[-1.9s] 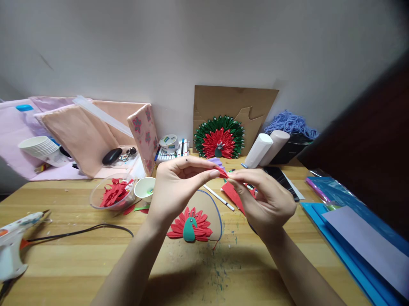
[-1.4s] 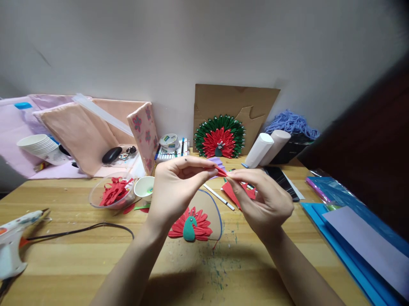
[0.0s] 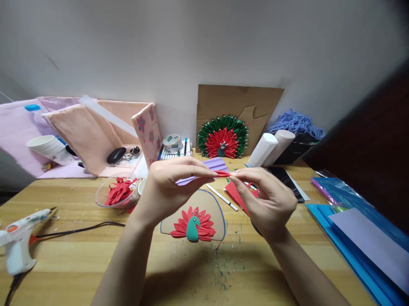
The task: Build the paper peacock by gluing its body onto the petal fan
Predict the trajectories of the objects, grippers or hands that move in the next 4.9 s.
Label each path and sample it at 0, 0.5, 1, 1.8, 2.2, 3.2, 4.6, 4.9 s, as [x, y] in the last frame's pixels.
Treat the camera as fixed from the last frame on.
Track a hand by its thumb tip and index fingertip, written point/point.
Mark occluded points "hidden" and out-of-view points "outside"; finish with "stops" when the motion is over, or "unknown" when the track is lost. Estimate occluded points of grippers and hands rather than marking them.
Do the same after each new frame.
small red paper petal: [222, 174] [221, 173] [219, 174] [216, 169] [215, 168] [214, 168] [214, 168] [216, 200]
left hand: [212, 180]/[222, 176] [209, 173]/[217, 175] [207, 173]/[210, 162] [223, 168]/[222, 174] [221, 165]/[221, 171] [226, 170]/[221, 176] [218, 173]/[213, 174] [222, 210]/[221, 208]
right hand: [235, 180]/[233, 178] [233, 180]/[232, 179] [235, 181]/[232, 179] [230, 179]/[229, 178] [227, 179]/[225, 175] [229, 178]/[226, 179] [224, 179]/[222, 179] [223, 207]/[222, 208]

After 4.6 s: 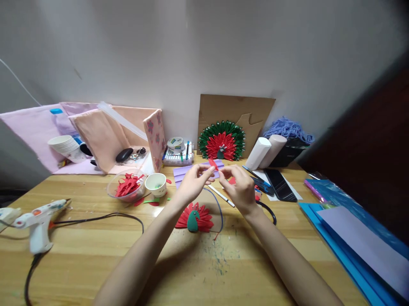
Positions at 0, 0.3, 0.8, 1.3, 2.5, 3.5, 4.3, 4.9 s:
small red paper petal: [213, 165] [215, 193] [220, 213] [215, 226] [200, 223] [199, 225] stops
left hand: [217, 168]/[213, 170] [220, 200]/[219, 201] [223, 219]/[223, 219] [215, 231]/[214, 222] [197, 224]/[200, 221] [197, 226]/[201, 224] [197, 228]/[201, 225] [197, 231]/[199, 229]
right hand: [222, 174]/[220, 174] [221, 200]/[220, 201] [227, 216]/[225, 209] [217, 222]/[216, 218] [204, 223]/[204, 220] [204, 228]/[201, 226] stops

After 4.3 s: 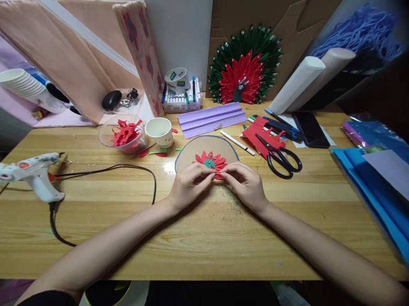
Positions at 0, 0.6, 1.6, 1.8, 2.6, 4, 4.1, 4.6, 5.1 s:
right hand: [223, 174]/[221, 174] [222, 176]/[220, 177] [225, 177]/[223, 177] [229, 173]/[228, 172] [222, 178]/[220, 176] [221, 179]/[220, 177] [221, 179]/[220, 177] [221, 178]/[221, 171] [219, 182]/[220, 176]

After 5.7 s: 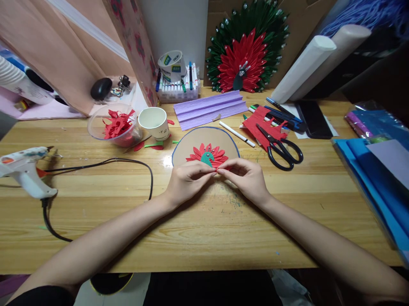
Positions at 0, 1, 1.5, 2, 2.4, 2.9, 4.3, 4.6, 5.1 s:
right hand: [218, 172]/[220, 169] [219, 173]/[220, 168] [220, 170]/[220, 167] [220, 172]/[219, 168] [221, 168]/[221, 162] [222, 165]/[222, 160] [221, 168]/[224, 164] [220, 169]/[222, 164] [223, 168]/[223, 160]

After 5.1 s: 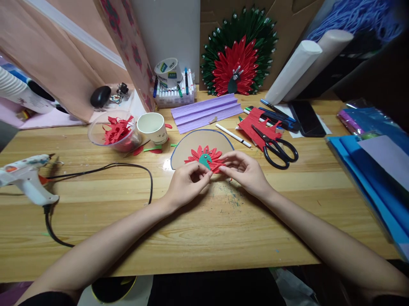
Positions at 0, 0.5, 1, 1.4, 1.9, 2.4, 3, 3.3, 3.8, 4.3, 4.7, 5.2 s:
small red paper petal: [215, 169] [215, 170] [216, 170] [216, 169] [218, 168] [216, 172] [218, 176] [219, 177] [221, 172] [217, 171] [218, 173] [219, 176]
left hand: [211, 174]/[209, 177] [211, 174]/[209, 177] [210, 174]/[209, 177] [210, 175]/[209, 177] [210, 174]/[209, 177] [214, 177]/[212, 180] [219, 179]/[220, 187] [221, 180]/[221, 188] [221, 180]/[219, 187] [218, 177]/[217, 181] [219, 179]/[216, 183] [222, 181]/[219, 184]
right hand: [220, 169]/[220, 161] [222, 170]/[218, 170] [225, 166]/[222, 168] [226, 169]/[222, 168] [226, 166]/[223, 167] [218, 171]/[219, 169] [221, 172]/[219, 173] [224, 172]/[220, 174] [224, 168]/[217, 159] [219, 172]/[217, 166] stops

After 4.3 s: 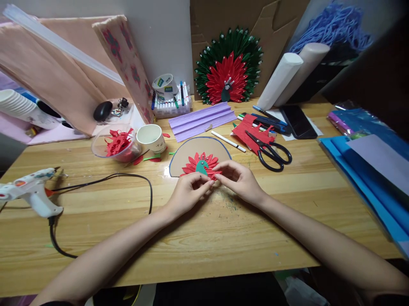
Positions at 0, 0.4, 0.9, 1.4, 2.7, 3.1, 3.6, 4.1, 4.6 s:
left hand: [215, 182]/[214, 187] [216, 184]/[214, 188] [218, 187]/[216, 189] [216, 186]/[218, 194] [215, 181]/[217, 184] [217, 176]/[225, 190] [218, 178]/[218, 190] stops
right hand: [215, 177]/[213, 171] [214, 180]/[213, 170] [215, 179]/[214, 173] [217, 179]/[215, 172] [218, 174]/[216, 168] [218, 174]/[219, 168] [217, 173]/[217, 167] [221, 165]/[216, 165] [219, 168]/[219, 164]

